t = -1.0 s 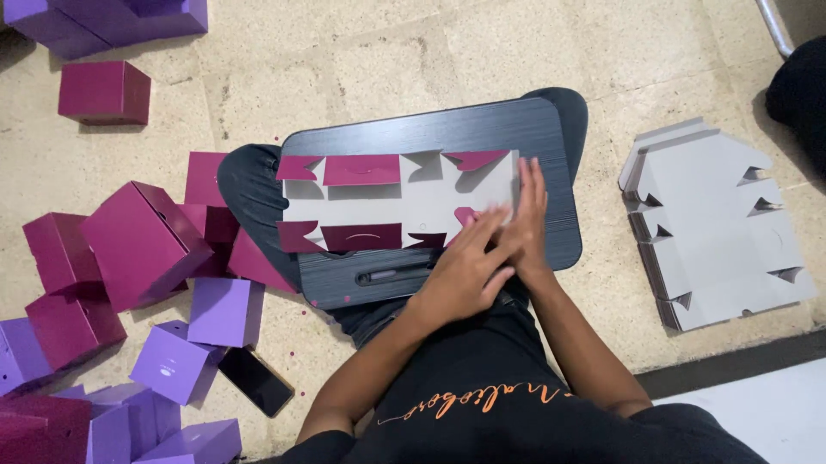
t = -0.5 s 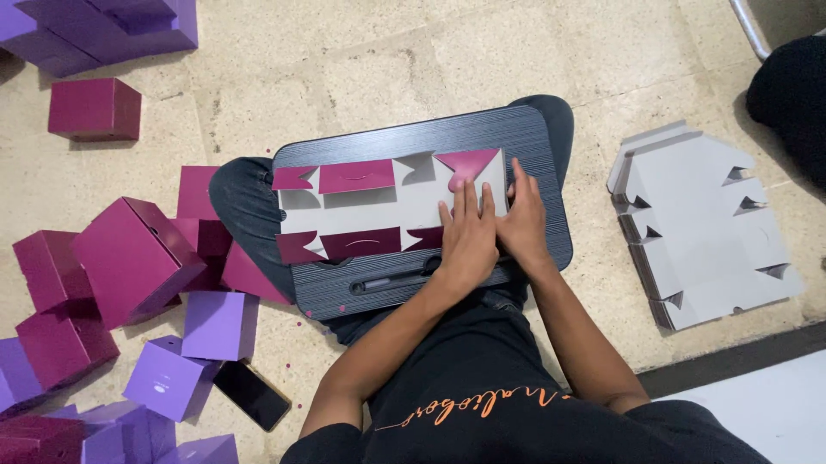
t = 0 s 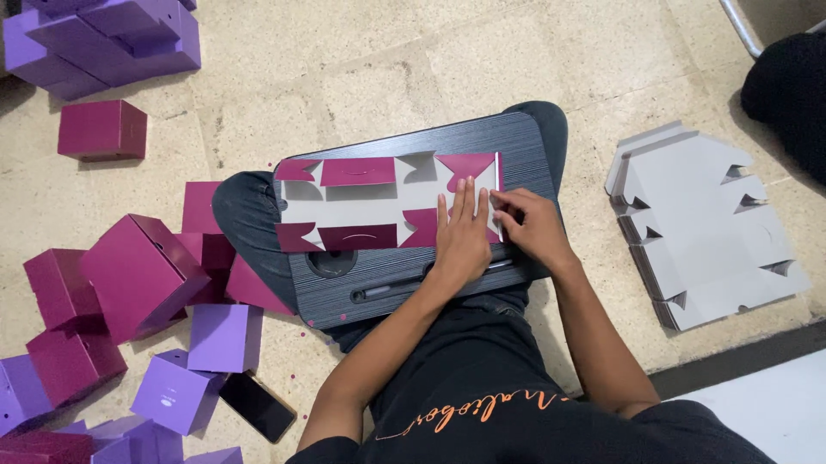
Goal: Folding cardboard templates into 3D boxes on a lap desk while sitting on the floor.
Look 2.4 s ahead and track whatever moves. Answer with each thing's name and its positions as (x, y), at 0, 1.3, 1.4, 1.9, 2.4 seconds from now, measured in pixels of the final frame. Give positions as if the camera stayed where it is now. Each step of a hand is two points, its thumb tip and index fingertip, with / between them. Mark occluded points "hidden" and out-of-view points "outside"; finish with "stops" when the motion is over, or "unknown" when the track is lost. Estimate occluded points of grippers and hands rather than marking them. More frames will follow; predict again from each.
left hand: (485, 232)/(485, 190) (501, 228)/(476, 178) (502, 229)/(476, 178) (506, 224)/(483, 177) (504, 225)/(494, 176)
right hand: (493, 217)/(486, 193) (489, 147)/(501, 123) (491, 145)/(512, 115) (484, 166)/(503, 132) (488, 132)/(510, 107)

